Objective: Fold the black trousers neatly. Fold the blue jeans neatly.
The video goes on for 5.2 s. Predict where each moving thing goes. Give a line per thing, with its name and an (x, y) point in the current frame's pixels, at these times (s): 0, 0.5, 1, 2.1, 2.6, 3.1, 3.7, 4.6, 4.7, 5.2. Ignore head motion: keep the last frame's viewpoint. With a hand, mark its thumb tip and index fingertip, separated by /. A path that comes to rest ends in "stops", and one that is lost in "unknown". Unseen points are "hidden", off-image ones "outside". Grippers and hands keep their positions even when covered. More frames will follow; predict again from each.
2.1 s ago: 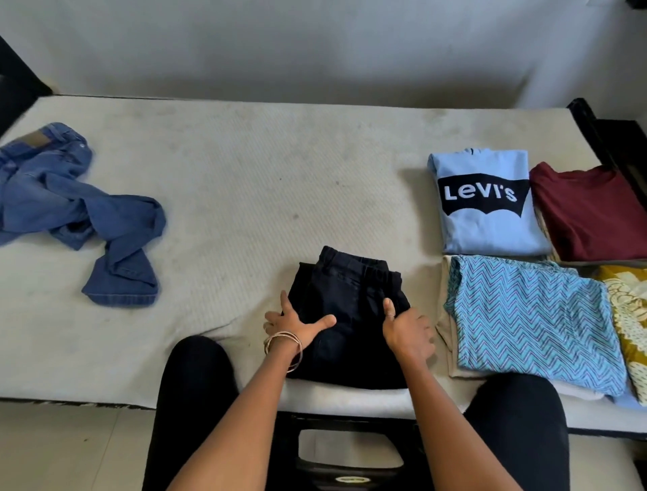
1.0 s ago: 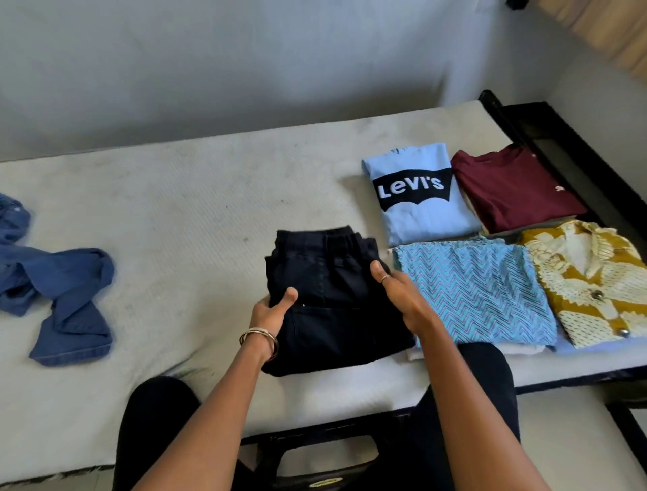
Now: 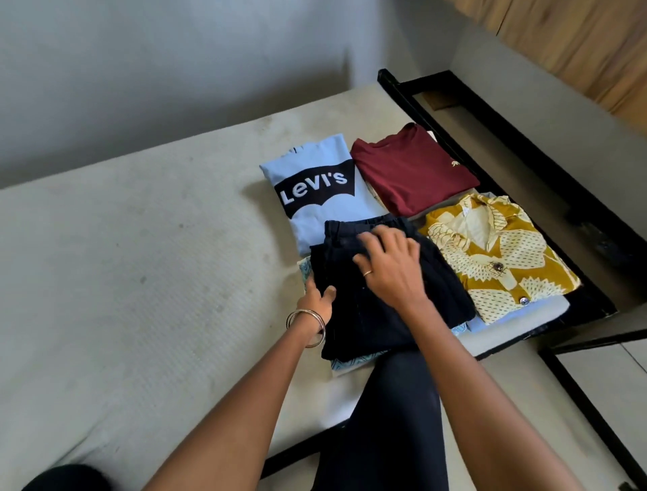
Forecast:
black trousers: (384, 292) (261, 323) stops
left hand: (333, 287)/(315, 275) (239, 329)/(245, 328) outside (3, 412)/(7, 405) outside (146, 430)/(163, 408) (94, 426)/(82, 427) (19, 248)/outside (4, 223)/outside unknown
right hand: (363, 260)/(367, 239) (300, 279)/(295, 272) (52, 375)/(56, 350) outside outside (108, 294)/(132, 316) (77, 443)/(87, 395) unknown

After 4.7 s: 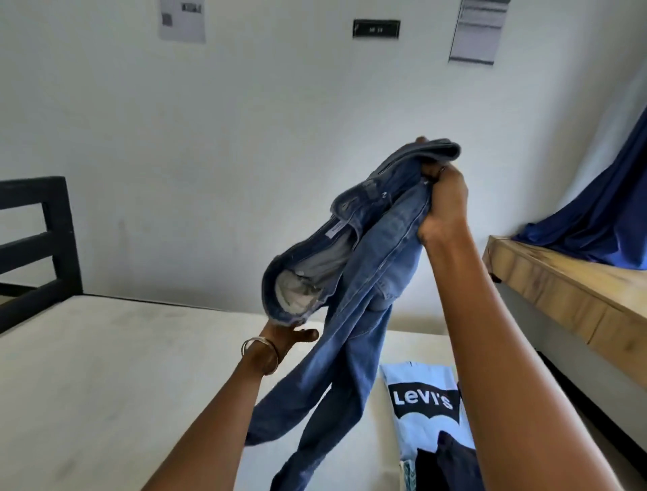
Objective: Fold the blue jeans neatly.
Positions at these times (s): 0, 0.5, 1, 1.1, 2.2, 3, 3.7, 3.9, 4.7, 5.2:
blue jeans: (359, 283) (355, 296) (336, 288) (334, 294) (325, 314) (325, 329) (333, 316) (318, 293) (290, 264) (308, 323)
left hand: (308, 337)/(303, 311) (305, 182)/(296, 181) (261, 169)/(261, 162) (267, 181)/(262, 177) (284, 190)/(265, 203) (334, 213)/(349, 213) (358, 168)/(348, 150) (330, 130)/(318, 108) (308, 100)/(298, 75) (240, 159)/(226, 145)
right hand: (416, 162)/(410, 144) (469, 187)/(469, 183) (455, 180)/(439, 178) (436, 191)/(421, 187) (399, 216)/(399, 224) (332, 212)/(347, 201) (363, 271)/(390, 238) (385, 285)/(384, 275) (300, 294)/(309, 304) (362, 331)/(367, 327)

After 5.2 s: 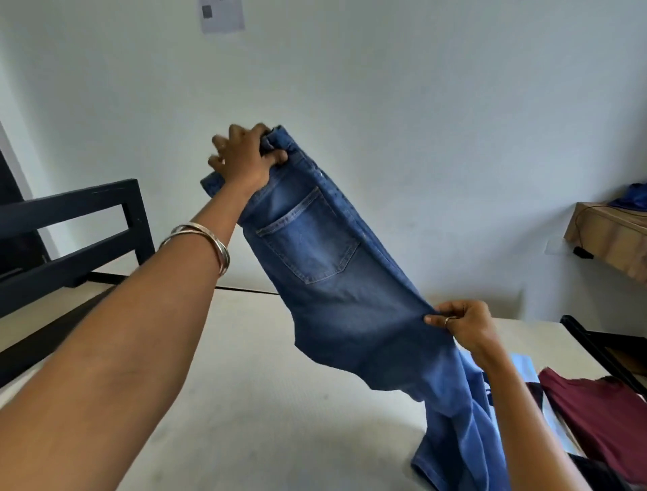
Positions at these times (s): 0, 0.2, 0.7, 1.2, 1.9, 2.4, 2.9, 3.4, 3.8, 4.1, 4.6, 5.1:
blue jeans: (364, 319) (366, 322) (317, 454) (307, 462) (290, 454) (312, 456) (320, 469) (332, 466) (319, 453) (358, 475) (339, 461) (330, 469)
left hand: (283, 151)/(267, 137) (261, 193)/(259, 184) (155, 461)/(155, 472) (172, 461)/(162, 467) outside/(347, 453) (363, 482)/(359, 477) outside (430, 468)/(428, 458) (400, 378)/(402, 387) (398, 359)/(401, 371) (433, 406)/(431, 430) outside
right hand: (424, 326)/(429, 322) (427, 321)/(429, 309) outside (324, 484)/outside (418, 441)/(427, 441) (448, 465)/(456, 426) outside outside (535, 476)/(558, 485) (564, 461)/(585, 480) (512, 453)/outside (563, 481)/(573, 468)

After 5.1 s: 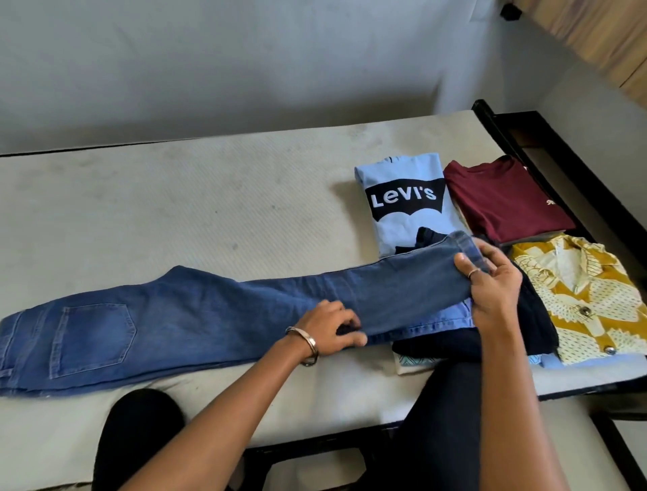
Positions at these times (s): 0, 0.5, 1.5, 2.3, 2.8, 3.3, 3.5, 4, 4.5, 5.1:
blue jeans: (238, 319) (245, 316) (245, 316) (228, 322) (142, 324) (135, 333) (144, 333) (194, 328) (236, 319) (247, 316)
left hand: (361, 336)/(350, 327) (289, 351)/(283, 306) (292, 358)/(293, 302) (233, 307)/(241, 296) (38, 350)/(70, 353) (46, 343)/(32, 342) (44, 369)/(42, 371) (69, 364)/(11, 369) (316, 269)/(321, 269) (340, 261)/(334, 263)
right hand: (455, 266)/(465, 253) (344, 309)/(349, 283) (357, 321)/(362, 343) (343, 274)/(357, 262) (168, 389)/(151, 369) (232, 309)/(262, 297) (235, 307)/(253, 306) (284, 301)/(292, 297) (341, 298)/(349, 306) (360, 319)/(357, 322)

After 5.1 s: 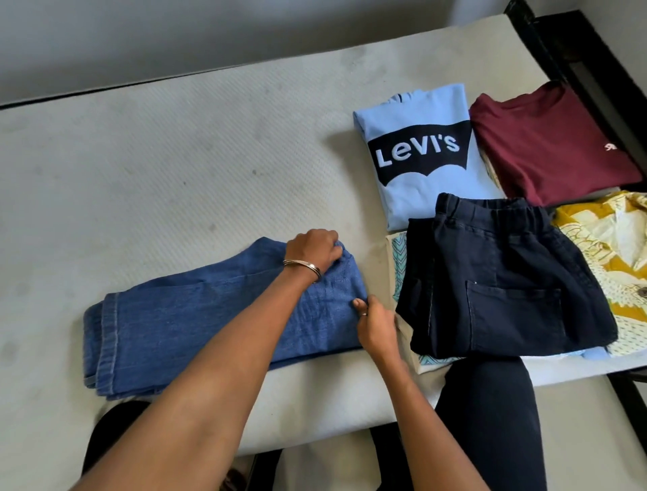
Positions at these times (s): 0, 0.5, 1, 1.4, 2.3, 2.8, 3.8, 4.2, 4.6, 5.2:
blue jeans: (231, 319) (226, 320) (239, 309) (211, 334) (227, 327) (280, 337) (280, 314) (270, 323) (289, 319) (307, 313)
left hand: (338, 242)/(331, 243) (302, 279)/(291, 277) (252, 314)/(245, 280) (162, 324)/(121, 300) (144, 285)/(80, 282) (307, 285)/(289, 266) (228, 319)/(226, 328) (113, 273)/(167, 256) (275, 323)/(231, 312) (238, 286)/(265, 309)
right hand: (364, 309)/(361, 313) (337, 297)/(341, 288) (305, 289)/(318, 253) (196, 294)/(222, 261) (238, 281)/(242, 277) (348, 253)/(306, 273) (303, 282)/(320, 279) (258, 258)/(263, 245) (322, 311)/(349, 307) (348, 272)/(339, 285)

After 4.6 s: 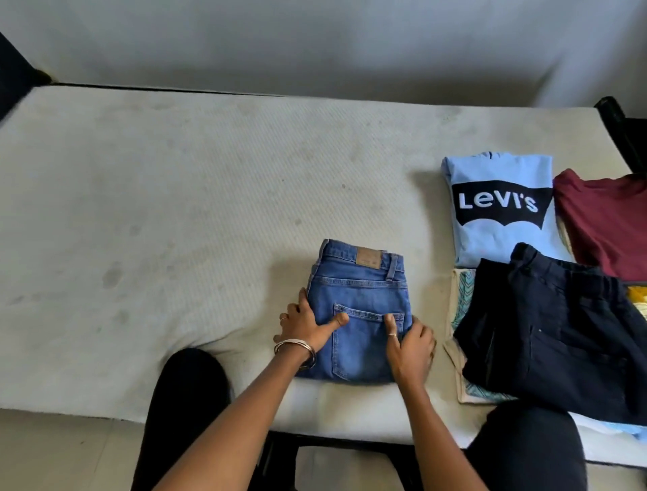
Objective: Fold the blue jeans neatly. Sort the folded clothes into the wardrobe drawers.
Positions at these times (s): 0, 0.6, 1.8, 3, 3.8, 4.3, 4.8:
blue jeans: (359, 314) (389, 308) (580, 345) (598, 312) (598, 312) (598, 312) hidden
left hand: (347, 313)/(302, 295) (330, 270)/(339, 299) (569, 307)/(585, 263) (357, 239)/(367, 234) unknown
right hand: (390, 315)/(407, 323) (438, 280)/(416, 295) (579, 291)/(602, 262) (468, 252)/(463, 235) unknown

